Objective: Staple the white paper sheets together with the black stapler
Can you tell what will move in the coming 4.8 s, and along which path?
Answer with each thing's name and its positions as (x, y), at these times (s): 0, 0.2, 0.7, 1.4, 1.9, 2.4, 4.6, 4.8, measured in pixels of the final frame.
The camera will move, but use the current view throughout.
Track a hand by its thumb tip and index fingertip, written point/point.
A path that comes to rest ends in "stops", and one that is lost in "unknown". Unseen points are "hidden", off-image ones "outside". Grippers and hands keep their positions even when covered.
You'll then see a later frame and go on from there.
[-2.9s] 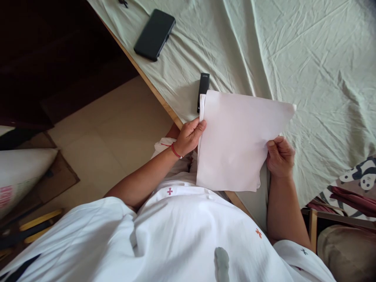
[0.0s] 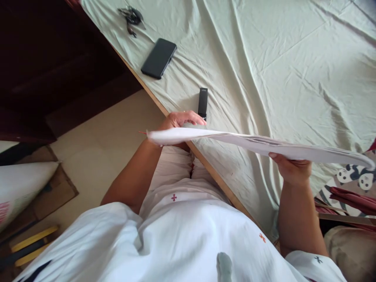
stack of white paper sheets: (247, 143) (244, 143) (233, 134) (236, 158) (235, 153) (234, 151) (243, 153) (238, 154)
black stapler: (203, 103) (203, 103) (203, 103) (203, 103) (203, 102) (203, 101) (217, 103) (217, 103)
left hand: (200, 139)/(201, 128) (208, 138)/(206, 134) (211, 130)/(190, 139) (197, 99)/(192, 117) (207, 98)/(196, 114) (199, 104)/(198, 99) (213, 130)/(206, 141) (217, 133)/(202, 141)
right hand: (266, 154)/(273, 150) (259, 153)/(264, 148) (269, 154)/(288, 141) (248, 139)/(253, 142) (247, 137)/(252, 139) (251, 136)/(255, 143) (267, 145)/(260, 149) (260, 144)/(257, 156)

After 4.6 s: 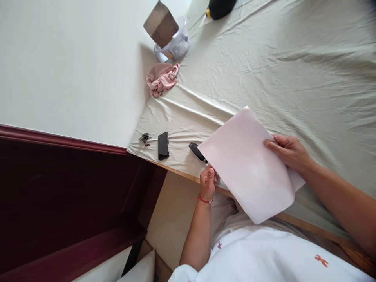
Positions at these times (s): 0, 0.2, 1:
right hand: (259, 146)/(263, 149) (256, 147)/(269, 155) (255, 150)/(265, 155)

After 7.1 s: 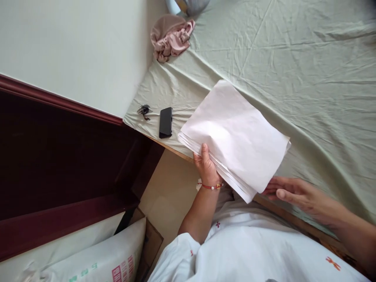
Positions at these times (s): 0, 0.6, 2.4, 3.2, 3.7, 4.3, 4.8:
stack of white paper sheets: (235, 139) (246, 132) (264, 169) (253, 141) (257, 128) (265, 162) (253, 143)
left hand: (203, 141)/(201, 140) (208, 151)/(201, 145) (218, 167)/(218, 162) (217, 152)/(216, 151) (213, 155)/(212, 151) (216, 163)/(216, 155) (216, 151)/(214, 153)

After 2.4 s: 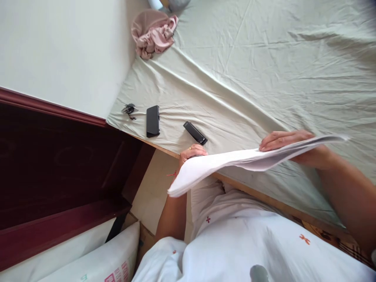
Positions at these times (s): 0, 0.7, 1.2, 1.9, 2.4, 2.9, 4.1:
stack of white paper sheets: (247, 159) (237, 134) (240, 122) (248, 153) (237, 136) (260, 157) (249, 156)
left hand: (205, 161)/(206, 157) (204, 147)/(205, 147) (200, 150)/(200, 147) (204, 158)/(204, 151) (203, 146)/(202, 149) unknown
right hand: (280, 153)/(264, 156) (267, 145)/(267, 141) (282, 123)/(300, 79) (265, 151)/(255, 142) (264, 145)/(262, 142) (257, 137)/(266, 141) (247, 128)/(251, 129)

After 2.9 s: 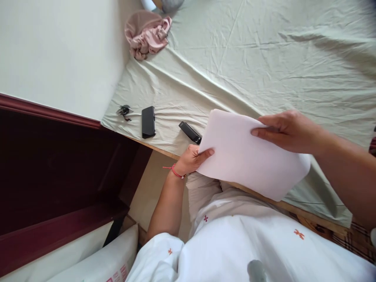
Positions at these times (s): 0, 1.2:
stack of white paper sheets: (253, 154) (243, 154)
right hand: (248, 135)/(258, 138) (241, 126)/(244, 127)

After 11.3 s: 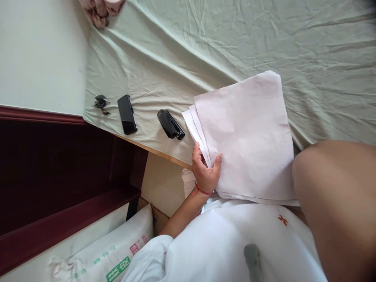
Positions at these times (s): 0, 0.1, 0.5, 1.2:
stack of white paper sheets: (246, 139) (246, 140) (242, 141) (239, 144)
left hand: (219, 154)/(192, 141) (218, 153)/(202, 139) (215, 152)/(217, 148) (220, 171)/(222, 160)

